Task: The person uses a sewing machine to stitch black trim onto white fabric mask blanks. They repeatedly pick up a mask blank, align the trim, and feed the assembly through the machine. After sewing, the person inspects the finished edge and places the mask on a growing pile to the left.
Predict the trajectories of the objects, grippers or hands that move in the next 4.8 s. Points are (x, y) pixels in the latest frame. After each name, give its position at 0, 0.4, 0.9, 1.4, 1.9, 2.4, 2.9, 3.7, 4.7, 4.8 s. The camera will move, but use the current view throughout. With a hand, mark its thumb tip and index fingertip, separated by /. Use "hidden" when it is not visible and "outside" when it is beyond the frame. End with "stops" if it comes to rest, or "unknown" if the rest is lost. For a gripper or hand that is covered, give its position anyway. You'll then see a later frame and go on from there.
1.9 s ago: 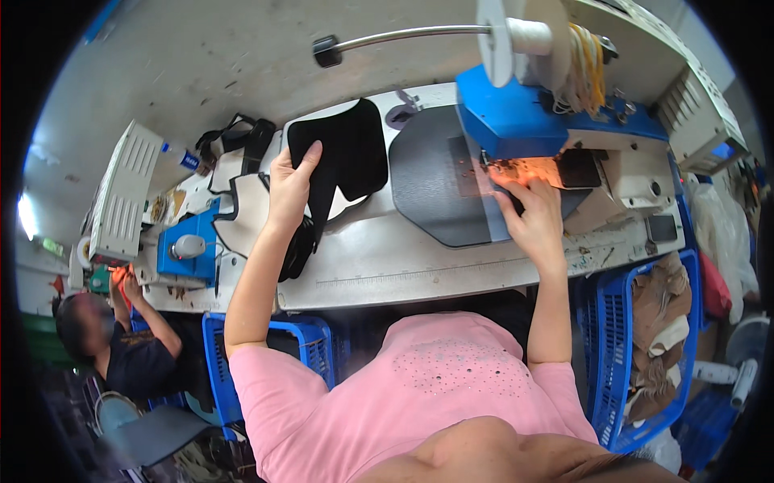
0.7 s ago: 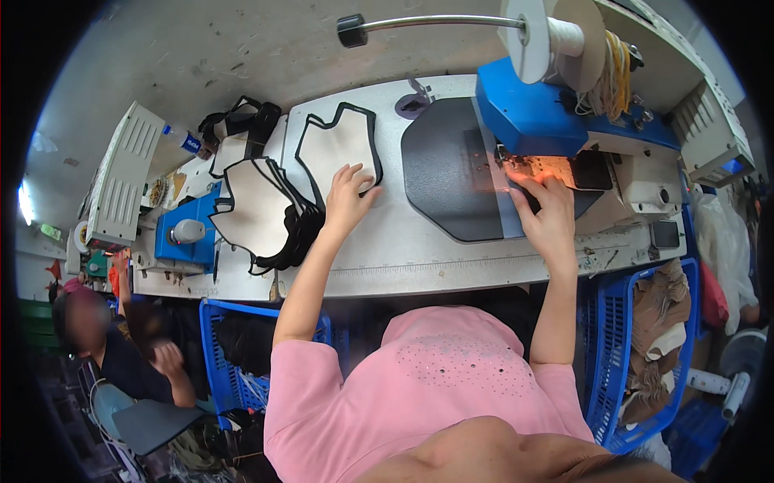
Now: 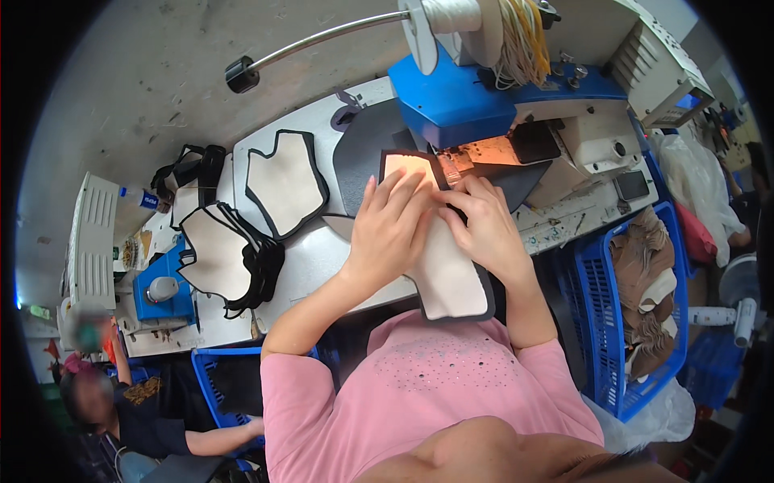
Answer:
white fabric blank with black trim: (426, 239) (428, 244) (423, 235) (406, 210) (376, 167) (348, 133) (366, 214) (355, 182) (414, 230) (409, 219)
left hand: (431, 222)/(432, 200) (438, 206)/(433, 179) (439, 191)/(434, 170) (439, 192)/(431, 163) (418, 183)/(425, 161) (398, 166)/(420, 156) (424, 185)/(428, 168) (401, 171)/(428, 156) (425, 184)/(418, 156) (422, 176)/(410, 153)
right hand: (444, 210)/(438, 192) (455, 189)/(453, 164) (456, 176)/(453, 156) (463, 178)/(461, 167) (460, 178)/(460, 171) (463, 178)/(461, 168) (461, 179)/(460, 174) (463, 177)/(460, 169) (457, 188)/(457, 173) (456, 188)/(457, 172)

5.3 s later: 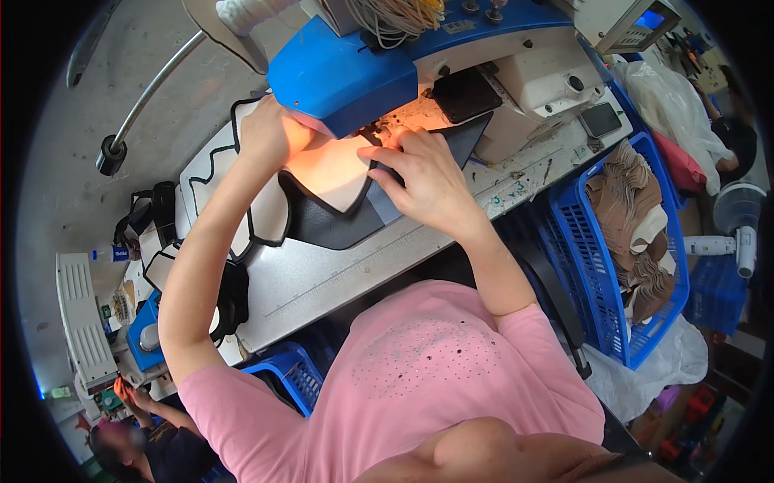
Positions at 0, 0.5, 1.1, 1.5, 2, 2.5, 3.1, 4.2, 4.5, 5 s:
white fabric blank with black trim: (302, 167) (264, 162) (218, 221) (241, 254) (330, 259) (337, 266) (302, 246) (178, 293) stops
white fabric blank with black trim: (212, 187) (212, 187) (212, 187) (212, 187) (212, 187) (212, 187) (212, 187) (212, 187) (222, 205) (229, 186)
left hand: (310, 119)/(304, 113) (240, 110)/(246, 110) (174, 224)/(164, 197) (213, 264)/(198, 220) (304, 247)/(297, 235) (314, 246)/(309, 246) (263, 250)/(274, 244) (203, 308)/(198, 294) (274, 213)/(265, 211) (236, 220)/(248, 219)
right hand: (379, 172)/(369, 153) (379, 172)/(369, 151) (389, 164)/(379, 144) (366, 191)/(357, 167) (324, 245)/(324, 235) (328, 246)/(326, 239) (343, 225)/(357, 212) (362, 180)/(353, 177) (363, 183)/(354, 180) (352, 178)/(342, 168)

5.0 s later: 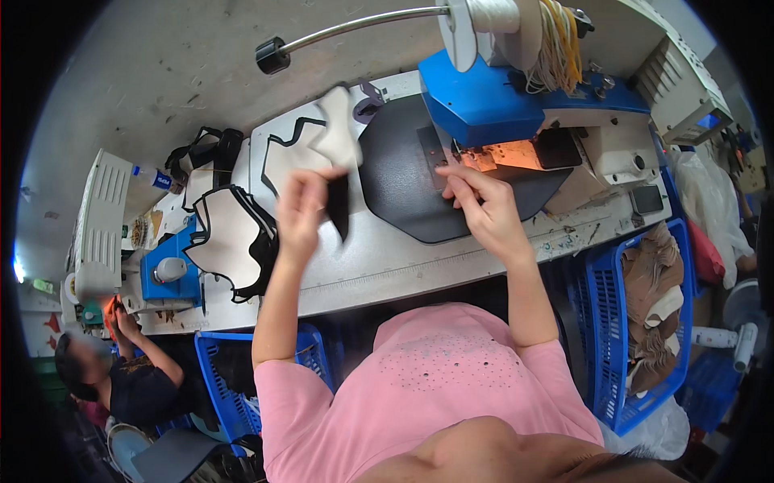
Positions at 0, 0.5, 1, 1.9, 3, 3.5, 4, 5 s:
white fabric blank with black trim: (335, 151) (451, 241) (452, 239) (438, 198) (406, 194) (406, 174) (393, 164) (426, 161)
left hand: (323, 186)/(332, 190) (444, 212)/(442, 177) (460, 209)/(452, 176) (450, 189)/(444, 162) (444, 188)/(442, 169) (437, 184)/(450, 159) (421, 164)/(444, 151) (420, 140)/(427, 131)
right hand: (446, 185)/(437, 174) (469, 216)/(466, 195) (474, 184)/(468, 160) (478, 176)/(476, 165) (481, 174)/(479, 169) (482, 174)/(478, 166) (482, 175)/(479, 171) (470, 181)/(466, 170)

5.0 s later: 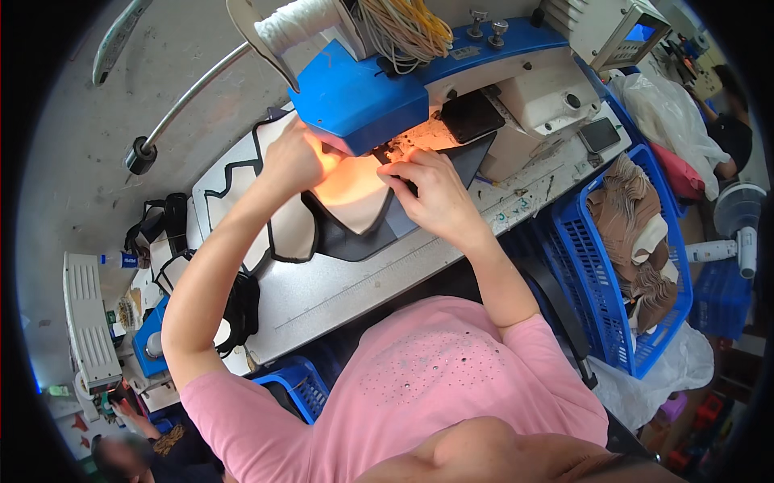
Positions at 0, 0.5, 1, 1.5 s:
white fabric blank with black trim: (317, 187) (283, 159) (107, 275) (195, 292)
left hand: (335, 154)/(340, 142) (269, 122)/(271, 117) (111, 296)/(107, 294) (215, 334)/(222, 332)
right hand: (390, 181)/(385, 171) (391, 182)/(380, 169) (401, 178)/(390, 165) (421, 177)/(417, 168)

